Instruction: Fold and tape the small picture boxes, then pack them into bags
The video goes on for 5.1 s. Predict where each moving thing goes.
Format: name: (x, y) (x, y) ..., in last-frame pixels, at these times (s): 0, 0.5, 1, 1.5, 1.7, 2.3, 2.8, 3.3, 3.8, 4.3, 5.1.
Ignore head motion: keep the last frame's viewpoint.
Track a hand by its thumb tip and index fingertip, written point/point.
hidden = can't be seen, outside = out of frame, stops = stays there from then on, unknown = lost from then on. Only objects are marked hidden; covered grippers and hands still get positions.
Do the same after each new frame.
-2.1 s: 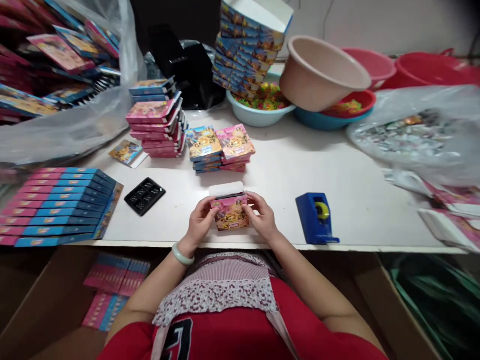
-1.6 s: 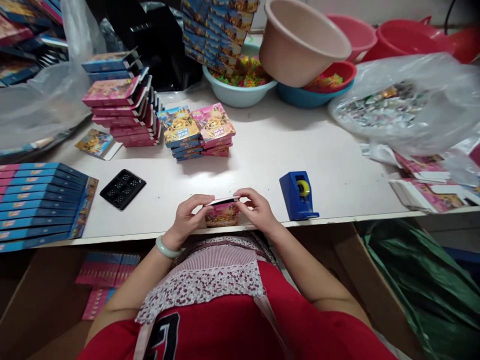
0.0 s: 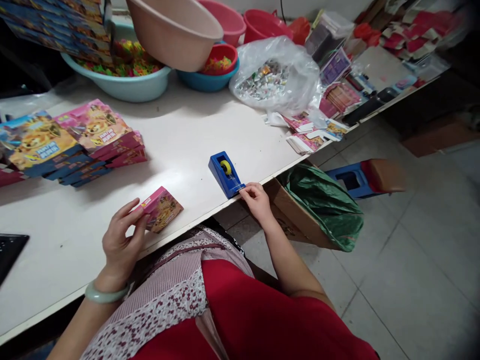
pink picture box: (161, 210) (161, 215) (156, 213) (117, 129) (119, 130) (91, 124) (96, 118) stops
pink picture box: outside outside outside outside outside outside (136, 223) (144, 229) (141, 236) (140, 238) (157, 218)
left hand: (147, 217)/(145, 208) (152, 219)/(149, 212) (137, 212)/(141, 205) outside outside outside (121, 232)/(112, 217) (122, 227)/(116, 215) (127, 233)/(128, 231) (129, 245)/(130, 237) (144, 225)/(145, 218)
right hand: (240, 189)/(241, 193) (196, 215)/(192, 213) (156, 206)/(155, 186) (107, 111)/(107, 108) (115, 117)/(113, 109) (84, 140)/(84, 126) (148, 208)/(146, 194) (154, 210)/(149, 202) (147, 221)/(150, 218) (153, 228)/(149, 228) (240, 186)/(240, 184)

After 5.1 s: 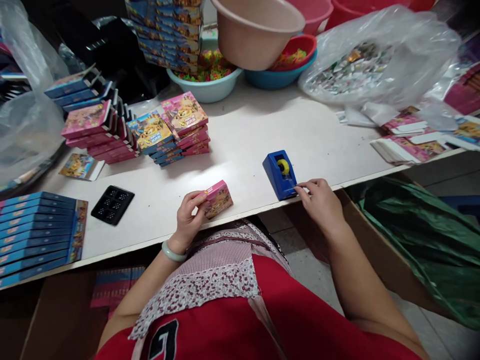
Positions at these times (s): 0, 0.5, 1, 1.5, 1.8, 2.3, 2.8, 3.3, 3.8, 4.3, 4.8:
pink picture box: (216, 200) (217, 199) (218, 200) (218, 199) (197, 155) (194, 120) (184, 114) stops
pink picture box: (86, 120) (86, 120) (86, 120) (86, 120) (86, 120) (96, 125) (196, 197) (207, 207) (207, 210) (207, 208) (219, 195)
left hand: (206, 203)/(208, 197) (205, 202)/(207, 195) (209, 203)/(209, 199) (209, 199)/(214, 189) (133, 151)/(122, 137) (92, 135)/(93, 125) (183, 198)/(179, 185) (194, 202)/(193, 194) (197, 211)/(200, 205) (196, 209)/(196, 201) (209, 199)/(209, 194)
right hand: (298, 187)/(298, 186) (301, 190)/(299, 192) (264, 207)/(262, 209) (218, 196)/(217, 181) (200, 142)/(199, 129) (196, 105)/(197, 99) (206, 191)/(206, 177) (217, 193)/(217, 188) (217, 203)/(216, 203) (236, 200)/(231, 191) (297, 183)/(295, 188)

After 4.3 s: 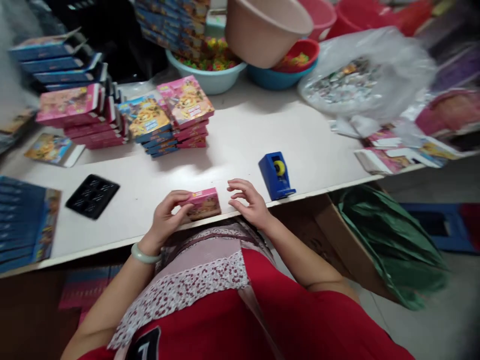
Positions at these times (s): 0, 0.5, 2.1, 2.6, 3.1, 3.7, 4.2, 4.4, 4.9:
pink picture box: (203, 204) (215, 192) (188, 99) (183, 94) stops
pink picture box: (69, 103) hidden (70, 104) outside (195, 198) (197, 207) (196, 209) (198, 209) (217, 193)
left hand: (192, 205)/(192, 197) (205, 195)/(207, 190) (96, 128)/(76, 107) (5, 110)/outside (181, 201)/(180, 186) (192, 207)/(191, 205) (187, 214)/(193, 204) (185, 213)/(193, 206) (201, 197)/(201, 192)
right hand: (234, 198)/(229, 189) (291, 185)/(288, 189) (188, 80)/(188, 72) (196, 99)/(191, 79) (206, 192)/(210, 174) (210, 202)/(212, 200) (212, 209)/(210, 205) (214, 205)/(209, 205) (281, 187)/(279, 183)

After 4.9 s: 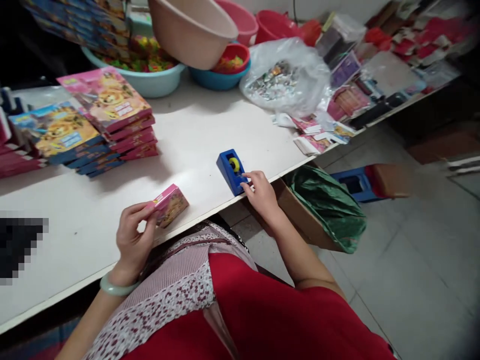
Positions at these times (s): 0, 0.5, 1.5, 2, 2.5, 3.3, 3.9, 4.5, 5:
pink picture box: (169, 205) (172, 203) (144, 186) (95, 96) (83, 87) (85, 83) stops
blue picture box: outside outside outside outside outside outside outside outside (88, 238)
left hand: (156, 213)/(153, 208) (158, 212)/(155, 204) (112, 178)/(115, 167) (53, 79)/(77, 91) (36, 72)/(35, 71) outside outside unknown
right hand: (238, 184)/(236, 180) (249, 187)/(250, 192) (158, 179)/(153, 160) (105, 90)/(103, 97) (93, 85)/(86, 90) (80, 147)/(52, 136) (68, 176)/(41, 179) (85, 182)/(71, 189) (93, 225)/(88, 201)

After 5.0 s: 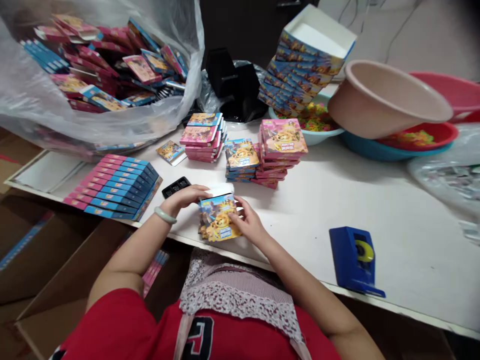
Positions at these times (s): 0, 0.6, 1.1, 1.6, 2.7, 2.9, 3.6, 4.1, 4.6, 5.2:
blue picture box: (218, 216) (278, 239) (283, 248) (285, 249) (289, 243) (288, 242) (291, 249) (278, 218) (247, 146) (247, 146)
blue picture box: hidden (225, 215) (225, 215) (225, 215) (225, 215) (225, 215) (225, 215) (225, 215) (225, 215) (242, 225)
left hand: (215, 194)/(214, 196) (262, 234)/(265, 215) (274, 236)/(278, 228) (279, 243)/(281, 242) (278, 240)/(282, 235) (278, 239)/(282, 234) (288, 251)/(303, 245) (263, 205)/(271, 199) (232, 123)/(228, 120) (231, 221)/(228, 204)
right hand: (228, 212)/(231, 195) (285, 242)/(290, 221) (304, 243)/(302, 234) (299, 246)/(298, 245) (374, 277)/(370, 276) (387, 288)/(376, 285) (315, 273)/(306, 261) (298, 247)/(302, 224) (248, 217)/(245, 211) (255, 224)/(258, 202)

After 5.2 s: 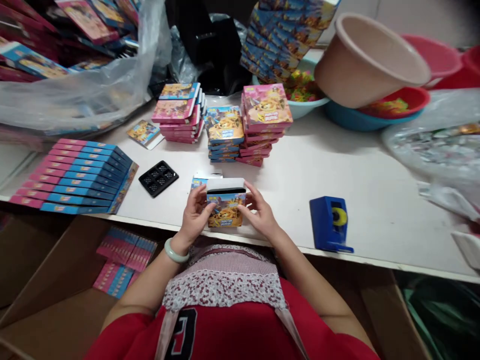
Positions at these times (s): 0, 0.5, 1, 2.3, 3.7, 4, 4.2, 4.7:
blue picture box: (226, 207) (252, 219) (255, 223) (266, 217) (218, 113) (225, 116) stops
blue picture box: (200, 183) (200, 183) (200, 183) (200, 183) (200, 183) (200, 183) (204, 197) (248, 211)
left hand: (214, 204)/(209, 188) (240, 220)/(242, 209) (247, 221)/(248, 216) (258, 215)/(261, 208) (202, 79)/(203, 90) (196, 107)/(191, 101) (193, 174)/(187, 167) (235, 207)/(236, 197)
right hand: (239, 205)/(241, 182) (270, 217)/(265, 205) (266, 223)/(266, 219) (359, 245)/(349, 246) (249, 210)/(244, 200) (229, 202)/(226, 196) (221, 194)/(221, 183) (263, 202)/(258, 197)

